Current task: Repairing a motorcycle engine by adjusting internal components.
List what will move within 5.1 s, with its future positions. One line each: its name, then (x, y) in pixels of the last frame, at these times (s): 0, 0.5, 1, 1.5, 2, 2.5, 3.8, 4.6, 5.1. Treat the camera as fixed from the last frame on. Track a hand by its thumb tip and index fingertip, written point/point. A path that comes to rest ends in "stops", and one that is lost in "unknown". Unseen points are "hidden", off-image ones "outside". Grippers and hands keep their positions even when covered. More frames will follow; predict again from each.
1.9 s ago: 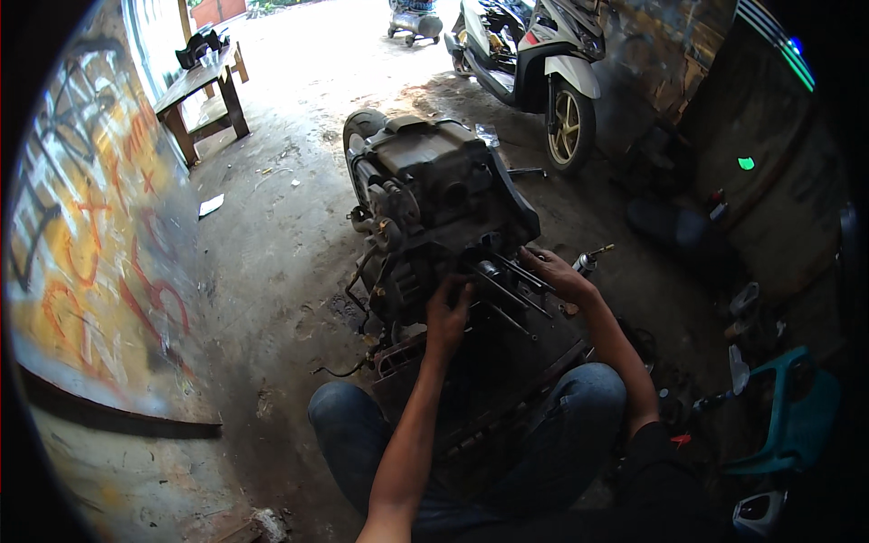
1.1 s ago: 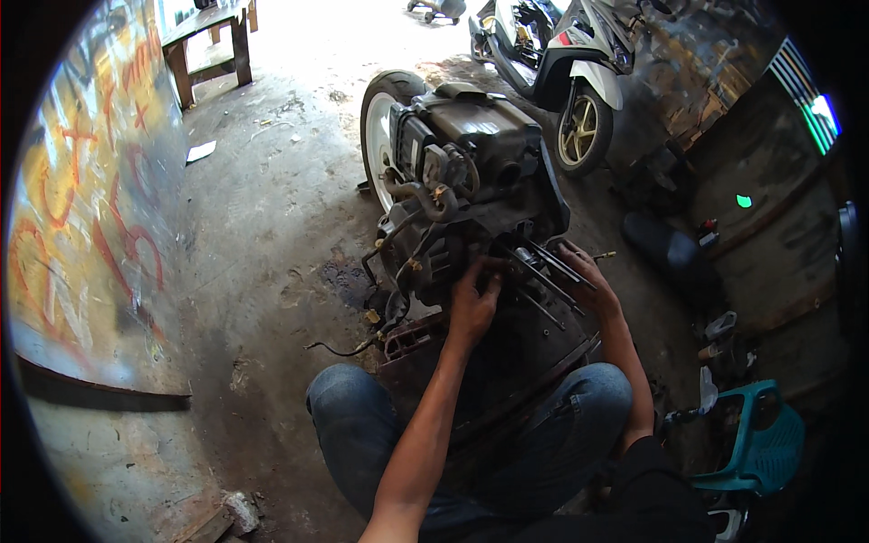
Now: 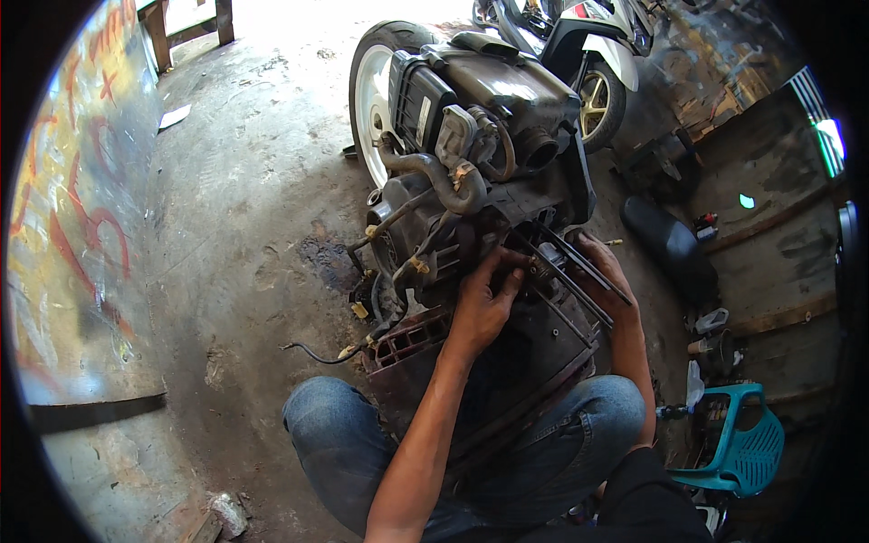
short metal socket: hidden hidden hidden hidden hidden (559, 253) (559, 253) (578, 259) hidden
left hand: (523, 272)/(522, 263) (521, 271)/(518, 263) (511, 280)/(511, 264) (492, 279)/(489, 264) (477, 283)/(475, 268) (483, 285)/(478, 268) (487, 287)/(479, 266) (489, 288)/(483, 270) (474, 291)/(473, 276)
right hand: (578, 246)/(575, 235) (572, 252)/(573, 244) (575, 262)/(572, 262) (545, 332)/(548, 312) (528, 368)/(527, 345) (566, 280)/(569, 241) (565, 280)/(562, 242) (576, 244)/(562, 242) (545, 286)/(546, 260)

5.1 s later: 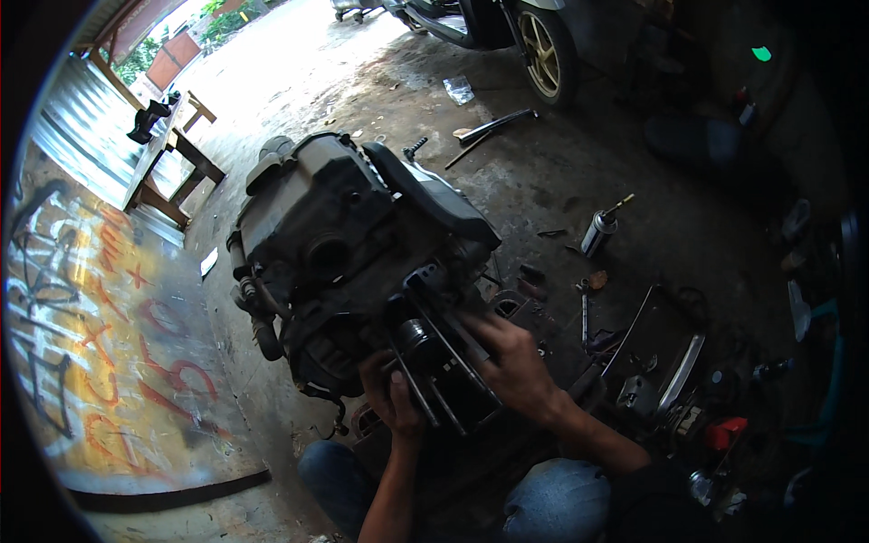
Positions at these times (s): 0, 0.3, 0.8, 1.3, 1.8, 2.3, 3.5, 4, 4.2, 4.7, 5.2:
long thin bolt: hidden hidden (342, 409) (328, 462) (408, 451) (467, 442) stops
green-handled screwdriver: hidden hidden hidden hidden hidden hidden hidden outside outside (633, 528) (681, 485)
left hand: (397, 369)/(394, 355) (381, 368)/(377, 357) (311, 431)/(319, 425) (292, 491)/(301, 480) (367, 461)/(379, 464) (456, 449)/(451, 438) (347, 448)/(355, 434) (335, 455)/(351, 436) (329, 453)/(342, 435) (376, 430)/(387, 417) (393, 355)/(408, 333)
right hand: (466, 343)/(465, 311) (489, 342)/(482, 315) (567, 387)/(550, 357) (543, 384)/(546, 360) (593, 344)/(592, 313) (549, 383)/(540, 346) (571, 513)/(578, 505) (584, 527)/(595, 519) (566, 523)/(579, 513) (605, 507)/(614, 492) (649, 503)/(664, 479)

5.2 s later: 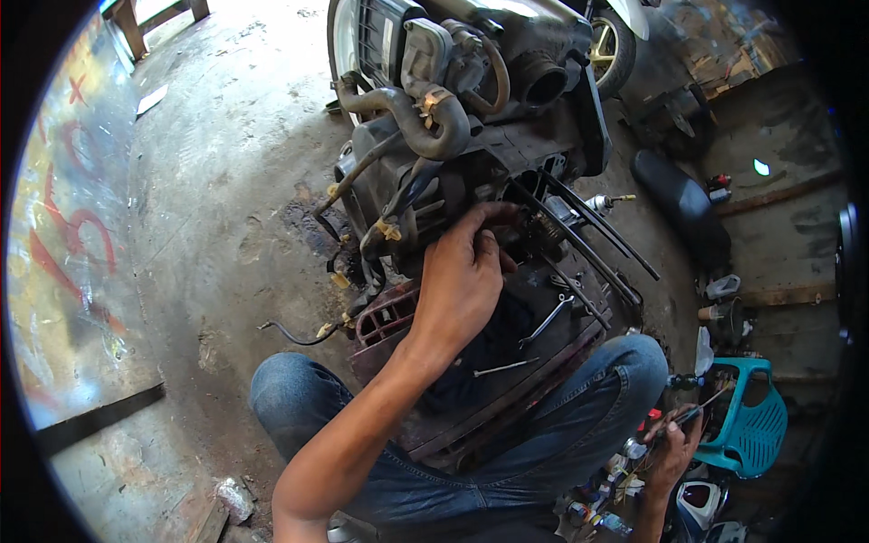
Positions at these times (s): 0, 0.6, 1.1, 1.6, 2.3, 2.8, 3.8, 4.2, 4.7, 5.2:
green-handled screwdriver: (687, 414) (489, 294) (498, 263) (503, 255) (505, 254) hidden hidden hidden hidden hidden
left hand: (488, 234)/(510, 215) (497, 229)/(526, 216) (493, 197)/(527, 222) (498, 197)/(523, 226) (510, 213)/(525, 226) (521, 236)/(526, 224) (519, 238)/(524, 221) (519, 237)/(526, 225) (507, 225)/(519, 220) (501, 225)/(514, 222)
right hand: (663, 429)/(668, 412) (490, 302)/(493, 290) (494, 275)/(493, 266) (488, 270)/(500, 254) (485, 269)/(494, 255) (487, 267)/(500, 250) (490, 271)/(504, 254) (496, 270)/(503, 242) (529, 232)/(507, 212) (521, 234)/(504, 223)

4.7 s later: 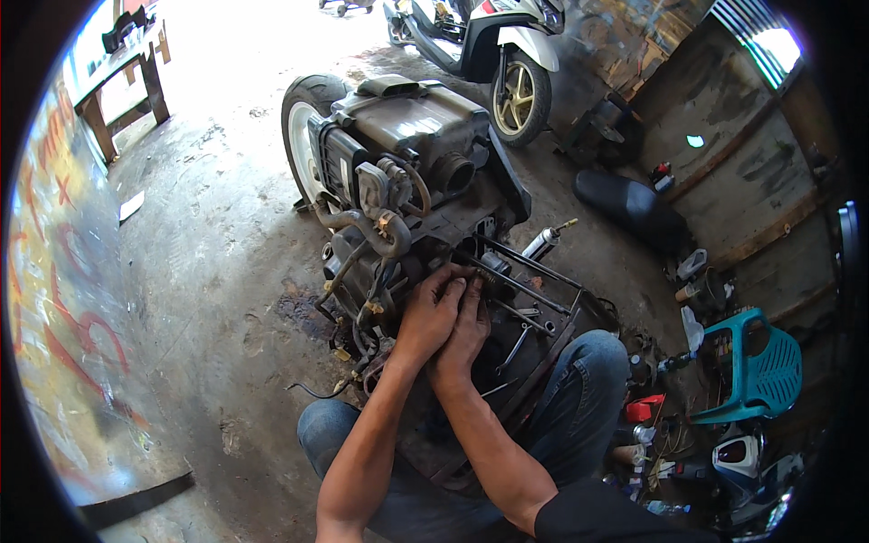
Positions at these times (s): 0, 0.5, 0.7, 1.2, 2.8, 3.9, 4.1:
right hand: (477, 283)/(459, 272) (472, 286)/(459, 281) (472, 296)/(462, 288) (478, 300)/(459, 287) (470, 304)/(456, 291) (467, 309)/(465, 291) (467, 311)/(466, 292)

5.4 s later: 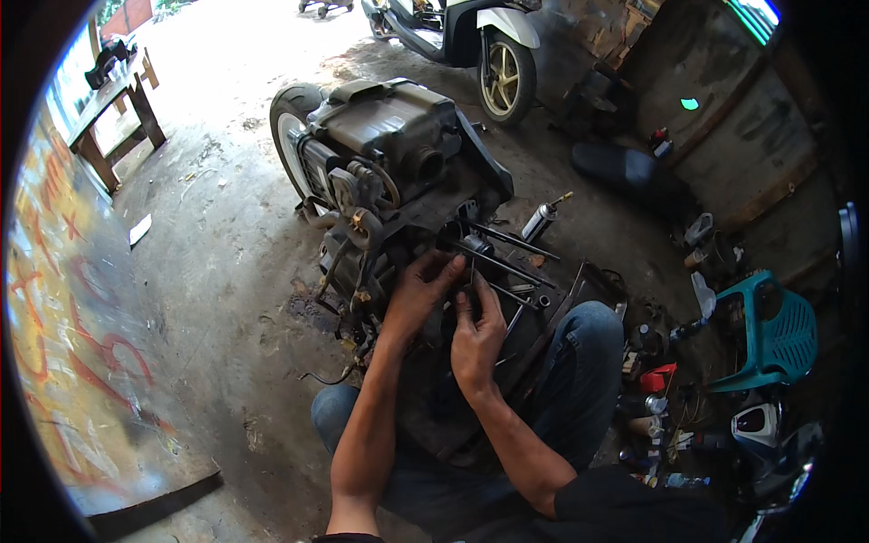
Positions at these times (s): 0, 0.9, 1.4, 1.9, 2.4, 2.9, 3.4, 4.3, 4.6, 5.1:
green-handled screwdriver: (471, 292) (570, 454) (590, 489) stops
spray can with red straw: hidden hidden (645, 404) (645, 404) (648, 398) (560, 436) (455, 393) (461, 372) stops
left hand: (459, 260)/(458, 263) (451, 270)/(452, 261) (427, 273)/(420, 256) (414, 269)/(405, 255) (438, 279)/(447, 253) (445, 271)/(453, 247) (445, 269)/(453, 246) (446, 274)/(457, 254) stops
right hand: (465, 293)/(472, 269) (586, 433)/(586, 425) (611, 417)/(616, 411) (631, 426)/(655, 425) (648, 391)/(668, 388) (548, 433)/(590, 363) (447, 388)/(473, 339) (452, 370)/(474, 322) stops

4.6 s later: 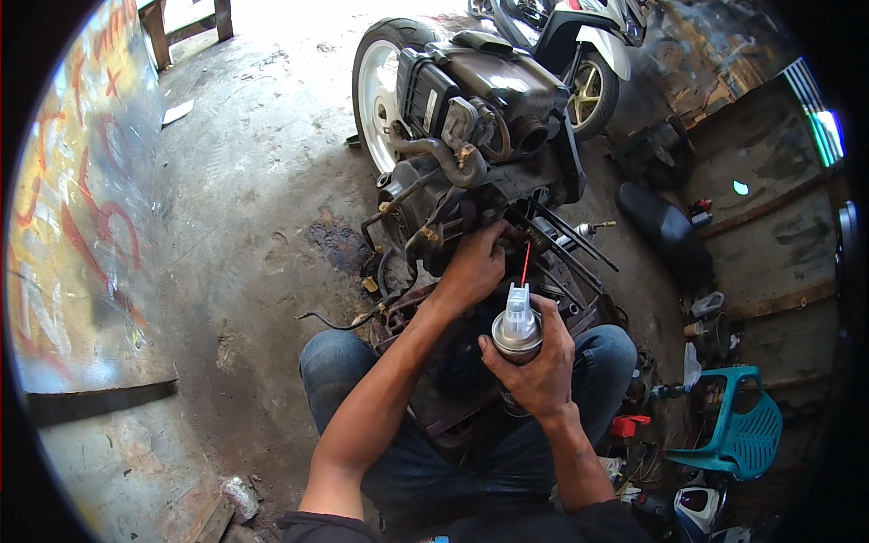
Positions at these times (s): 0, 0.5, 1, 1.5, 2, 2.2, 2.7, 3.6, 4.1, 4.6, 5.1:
long thin bolt: (501, 355) (501, 355) (501, 355) (501, 355) (501, 355) (501, 355) (501, 355) (494, 360) (611, 314) (625, 310) (619, 311)
spray can with red straw: (517, 341) (517, 343) (532, 361) (668, 431) (640, 445) (630, 441) (618, 446) (639, 425) stops
left hand: (499, 247)/(517, 232) (498, 246)/(516, 233) (498, 250)/(516, 233) (500, 257)/(508, 230) (487, 248)/(481, 224) (472, 247)/(459, 222) (485, 349)/(479, 317) (466, 357)/(461, 349) (477, 378)/(471, 353) (477, 403)/(466, 369) (474, 412)/(462, 374)
right hand: (485, 342)/(523, 300) (484, 344)/(523, 302) (500, 371)/(538, 322) (688, 428)/(718, 411) (646, 436)/(664, 441) (637, 436)/(650, 440) (617, 437)/(625, 446) (514, 367)/(504, 353) (609, 318)/(600, 308) (628, 313)/(616, 302) (621, 313)/(611, 301)

